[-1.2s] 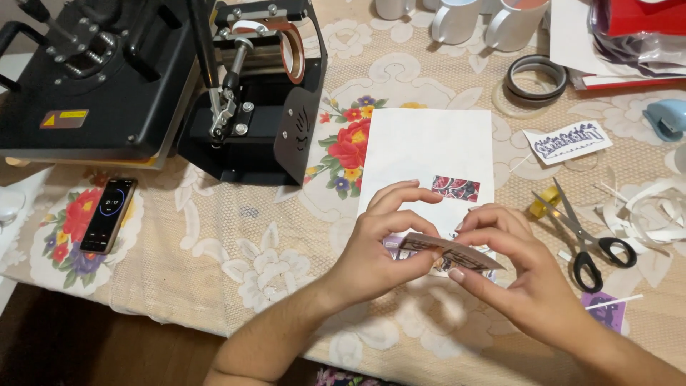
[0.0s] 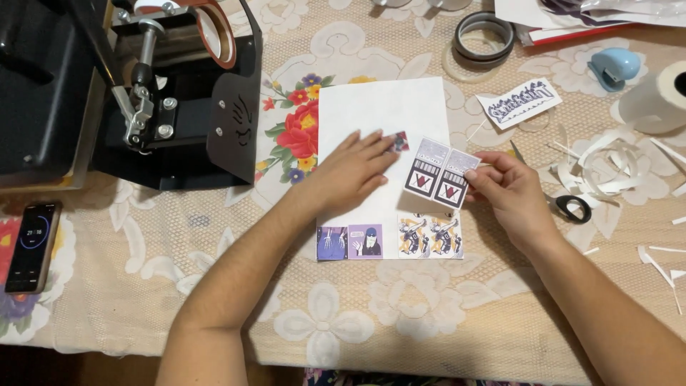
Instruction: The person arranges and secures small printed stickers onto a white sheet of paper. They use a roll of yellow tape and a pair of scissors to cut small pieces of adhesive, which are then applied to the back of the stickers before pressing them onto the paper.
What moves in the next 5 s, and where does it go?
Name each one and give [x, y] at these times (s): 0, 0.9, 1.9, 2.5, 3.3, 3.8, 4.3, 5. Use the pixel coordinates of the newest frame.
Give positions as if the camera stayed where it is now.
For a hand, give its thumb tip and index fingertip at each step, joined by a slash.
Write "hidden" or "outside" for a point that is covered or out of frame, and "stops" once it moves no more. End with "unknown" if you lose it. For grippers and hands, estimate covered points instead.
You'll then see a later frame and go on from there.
purple and white double barcode sticker: [442, 174] [428, 187] stops
red and black patterned sticker: [390, 144] [368, 137] stops
left hand: [391, 179]/[401, 160] [397, 215]/[422, 208] [398, 211]/[422, 205] [397, 211]/[422, 204] [397, 210]/[421, 205] [398, 209]/[422, 206] [398, 210]/[421, 206] [400, 213]/[421, 193]
right hand: [469, 174]/[474, 158] [453, 182]/[457, 155] [451, 182]/[457, 160] [450, 181]/[455, 160] [449, 182]/[459, 159] [453, 198]/[452, 181] stops

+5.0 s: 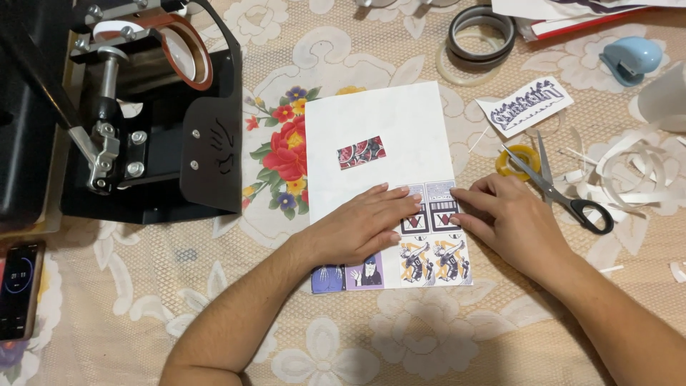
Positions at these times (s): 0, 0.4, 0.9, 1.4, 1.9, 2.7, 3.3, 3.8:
left hand: [400, 237]/[422, 213] [411, 260]/[430, 213] [412, 251]/[430, 212] [386, 236]/[410, 226] [395, 250]/[410, 224] [394, 247]/[409, 226] [255, 187]/[274, 170] [316, 237]/[325, 211]
right hand: [456, 218]/[454, 195] [454, 219]/[455, 193] [454, 218]/[454, 193] [462, 227]/[441, 217] [444, 236]/[428, 216] [432, 231]/[427, 205] [595, 314]/[578, 279] unknown

